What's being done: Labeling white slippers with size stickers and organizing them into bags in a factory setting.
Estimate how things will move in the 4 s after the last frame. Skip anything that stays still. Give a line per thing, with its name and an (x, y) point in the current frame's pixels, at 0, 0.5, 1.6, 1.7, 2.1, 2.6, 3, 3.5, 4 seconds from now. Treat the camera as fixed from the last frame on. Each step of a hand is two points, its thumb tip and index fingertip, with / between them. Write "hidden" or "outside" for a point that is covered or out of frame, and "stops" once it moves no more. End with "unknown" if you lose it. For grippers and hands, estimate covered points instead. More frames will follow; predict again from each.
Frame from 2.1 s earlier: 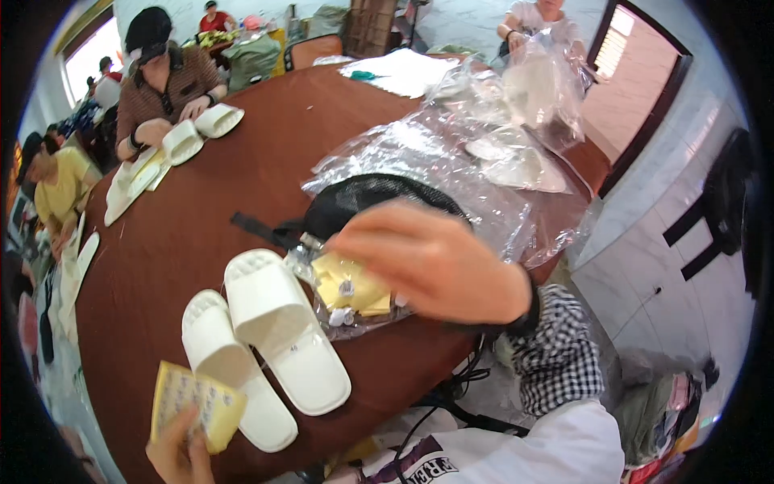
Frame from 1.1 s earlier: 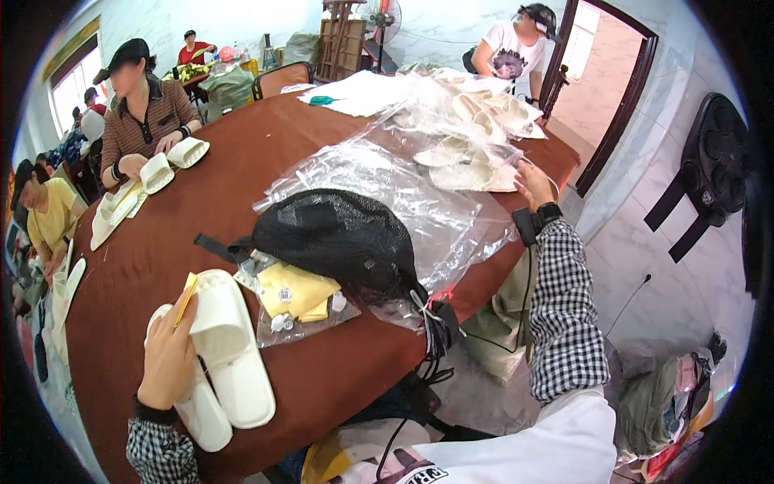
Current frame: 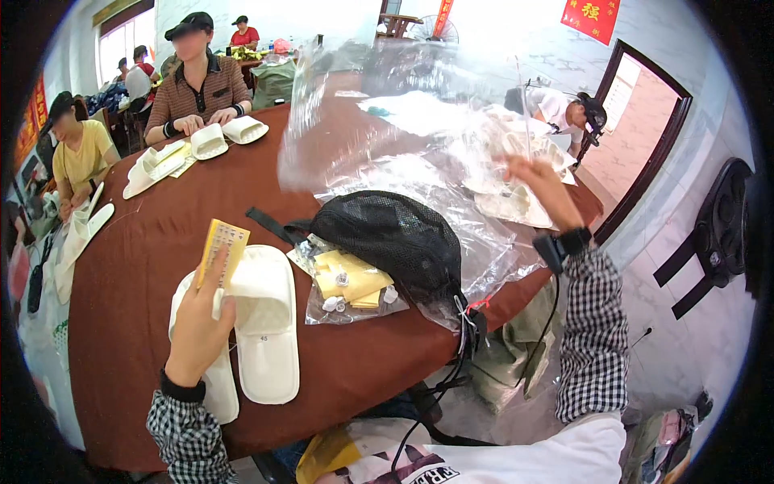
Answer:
yellow size sticker sheets: (223, 253) (296, 168) (510, 246) (511, 255) (491, 258) (458, 216) (449, 217) (437, 219) (439, 232)
clear plastic bag: (393, 127) (444, 190) (435, 147) (432, 149) (456, 192) (442, 200) (456, 203) (451, 217) (451, 217)
left hand: (226, 303)/(220, 248) (344, 197)/(293, 166) (476, 248)/(504, 239) (485, 255)/(511, 248) (458, 269)/(496, 256) (434, 243)/(461, 210) (440, 242)/(439, 241) (433, 235)/(433, 224) (435, 245)/(439, 235)
right hand: (510, 166)/(507, 184) (539, 251)/(535, 261) (513, 184)/(516, 133) (505, 189)/(510, 150) (526, 212)/(553, 172) (487, 242)/(478, 228) (489, 253)/(472, 233) (477, 259)/(446, 240) (491, 301)/(476, 295)

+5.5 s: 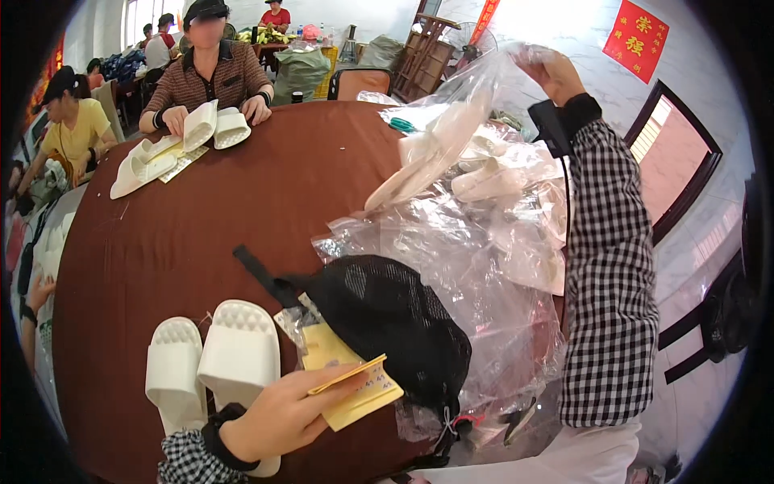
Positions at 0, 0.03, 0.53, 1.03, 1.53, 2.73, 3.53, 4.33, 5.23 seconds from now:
yellow size sticker sheets: (360, 390) (361, 390) (363, 388) (448, 364) (488, 270) (438, 291) (439, 312) (444, 321) (450, 313)
pair of white slippers: (433, 151) (436, 149) (440, 214) (440, 214) (440, 214) (440, 214) (312, 181) (164, 141) (164, 141)
pair of white slippers: hidden hidden hidden hidden hidden hidden (468, 165) (380, 198) (335, 118)
clear plastic bag: (453, 121) (454, 118) (365, 36) (511, 286) (443, 272) stops
clear plastic bag: hidden hidden hidden hidden hidden hidden (482, 168) (404, 197) (426, 64)
left hand: (321, 412)/(360, 384) (323, 410)/(361, 383) (335, 405)/(369, 379) (421, 408)/(460, 348) (480, 296)/(487, 253) (435, 306)/(434, 294) (436, 328)/(435, 317) (432, 345)/(440, 320) (438, 331)/(443, 318)
right hand: (524, 50)/(516, 45) (525, 41)/(518, 36) outside (596, 330)/(631, 296) (512, 368)/(513, 341) (463, 351)/(451, 324) (455, 171)/(446, 166) (477, 171)/(461, 173) (512, 38)/(523, 12)

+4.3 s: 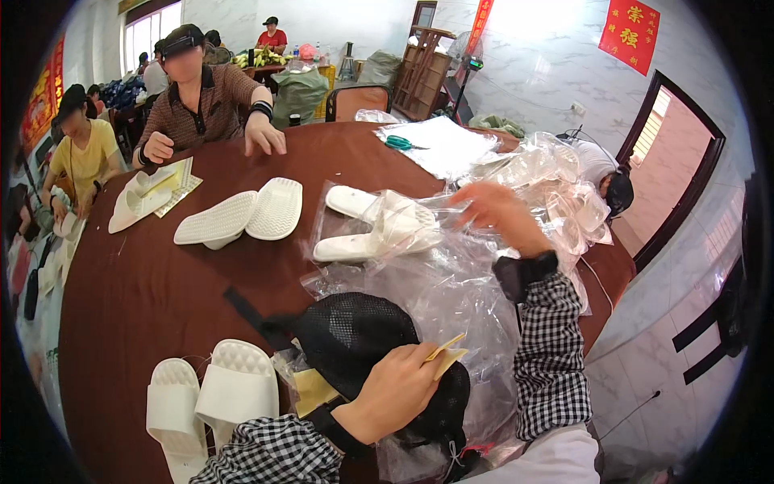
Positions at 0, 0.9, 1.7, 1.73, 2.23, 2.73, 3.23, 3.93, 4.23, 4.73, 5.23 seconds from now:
yellow size sticker sheets: (447, 355) (455, 345) (439, 341) (438, 341) (424, 337) (443, 328) (409, 388) (353, 446) (233, 408) (163, 359) (165, 334)
pair of white slippers: hidden hidden (588, 363) (588, 363) (588, 363) (588, 363) (588, 363) (532, 294) (540, 265) (207, 379) (259, 266)
pair of white slippers: (377, 225) (327, 143) (346, 211) stops
clear plastic bag: (399, 226) (414, 78) (472, 315) (473, 321) (479, 318) (487, 338) stops
clear plastic bag: hidden hidden (597, 385) (597, 385) (597, 385) (597, 385) (597, 385) (518, 326) (523, 306) outside (251, 294)
left hand: (436, 379)/(444, 354) (443, 365)/(448, 350) (426, 331)/(431, 321) (425, 330)/(430, 319) (409, 350)/(426, 337) (431, 339)/(444, 327) (403, 402)/(409, 389) (346, 460)/(354, 447) (240, 432)/(241, 421) (162, 374)/(172, 360) (152, 345)/(169, 330)
right hand: (478, 191)/(461, 194) (504, 40)/(513, 11) (535, 387)/(566, 344) (541, 387)/(575, 339) (452, 354)/(456, 312) (544, 332)/(533, 313) (544, 301)/(560, 258) (540, 282)/(553, 255) (576, 234)/(573, 228) (503, 245)/(482, 202) (384, 173)/(386, 159)

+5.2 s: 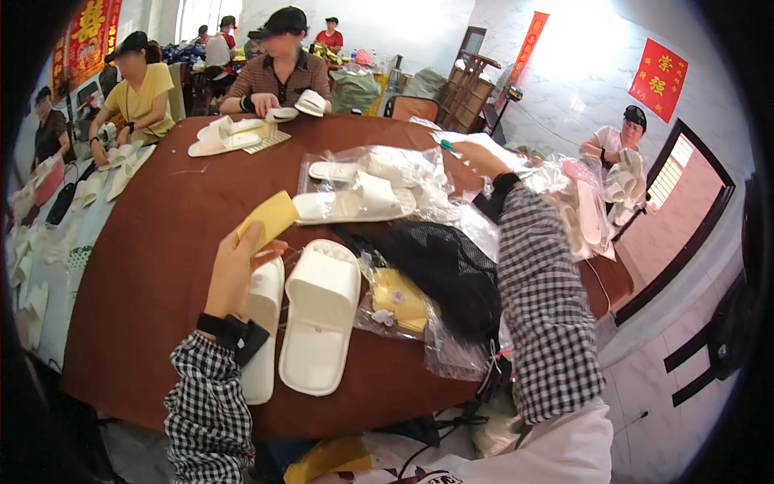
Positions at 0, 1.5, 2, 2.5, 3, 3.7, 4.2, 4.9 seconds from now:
yellow size sticker sheets: (271, 218) (524, 334) (529, 328) (543, 299) (523, 340) (507, 265) (494, 257) (413, 218)
clear plastic bag: (381, 185) (618, 227) (589, 221) (580, 258) (549, 266) (524, 265) (510, 263) (510, 263)
left hand: (258, 222)/(271, 220) (511, 345)/(525, 335) (512, 325)/(533, 322) (525, 337)/(545, 295) (507, 339)/(523, 331) (491, 273)/(510, 253) (477, 264)/(495, 256) (403, 239)/(419, 208)
right hand: (449, 155)/(449, 148) (623, 296)/(636, 284) (566, 295)/(594, 283) (537, 313)/(563, 302) (545, 312)/(546, 299) (509, 298)/(519, 263) (496, 320)/(492, 280) (548, 289)/(535, 279)

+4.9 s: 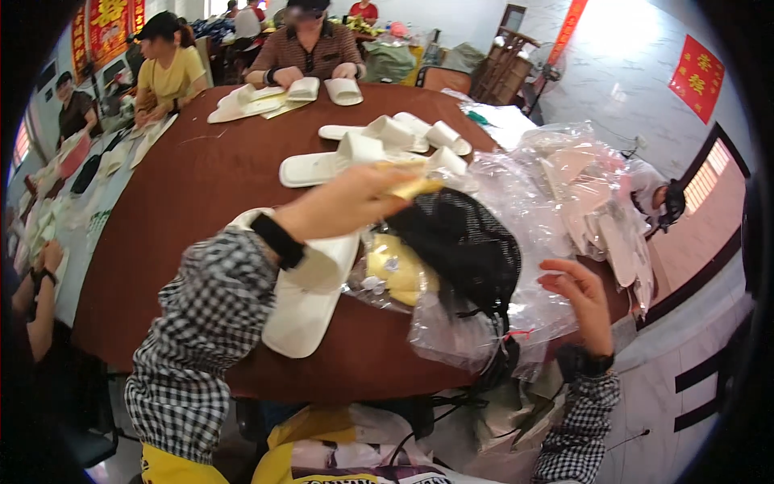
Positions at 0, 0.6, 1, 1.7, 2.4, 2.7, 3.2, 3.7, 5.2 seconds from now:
yellow size sticker sheets: (414, 184) (309, 227) (344, 306) (159, 208) (221, 242) (204, 211) (248, 198) (249, 202) (287, 213)
pair of white slippers: (296, 278) (296, 278) (286, 271) (145, 205) stops
pair of white slippers: (354, 150) (354, 150) (347, 155) (259, 241) (275, 276) (289, 275) (288, 280) (297, 284) (299, 291)
left hand: (401, 205)/(421, 174) (298, 263)/(307, 219) (342, 352)/(325, 318) (166, 231)/(154, 208) (232, 274)/(224, 240) (214, 244)/(211, 225) (256, 238)/(253, 185) (261, 244)/(243, 193) (291, 242)/(295, 205)
right hand: (559, 278)/(546, 264) (361, 155)/(381, 139) (349, 157)/(377, 138) (319, 207)/(311, 149) (331, 281)/(323, 229) (352, 254)/(340, 223) (355, 256)/(324, 231) (353, 254)/(328, 231) (319, 235)/(320, 217)

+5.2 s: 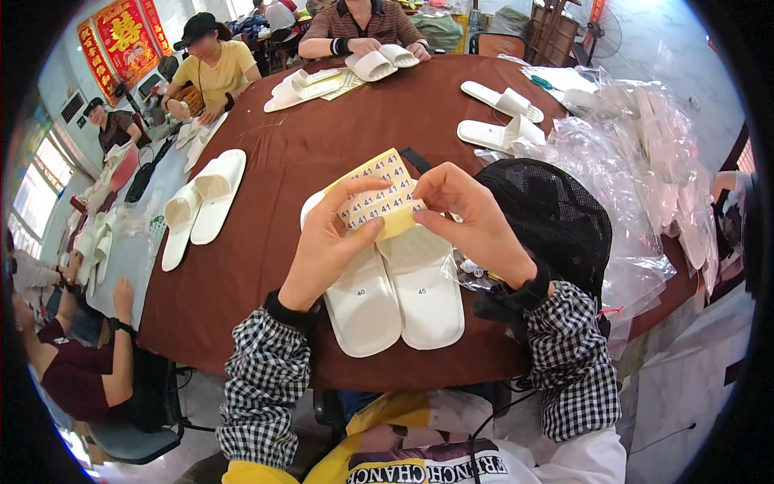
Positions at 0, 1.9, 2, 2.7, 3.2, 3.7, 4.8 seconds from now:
left hand: (386, 227)/(386, 186) (384, 230)/(382, 211) stops
right hand: (415, 217)/(414, 197) (428, 273)/(430, 271) (428, 276)/(431, 273) (435, 278)/(440, 275) (433, 282)/(439, 279) (434, 282)/(440, 280) (430, 282)/(436, 272)

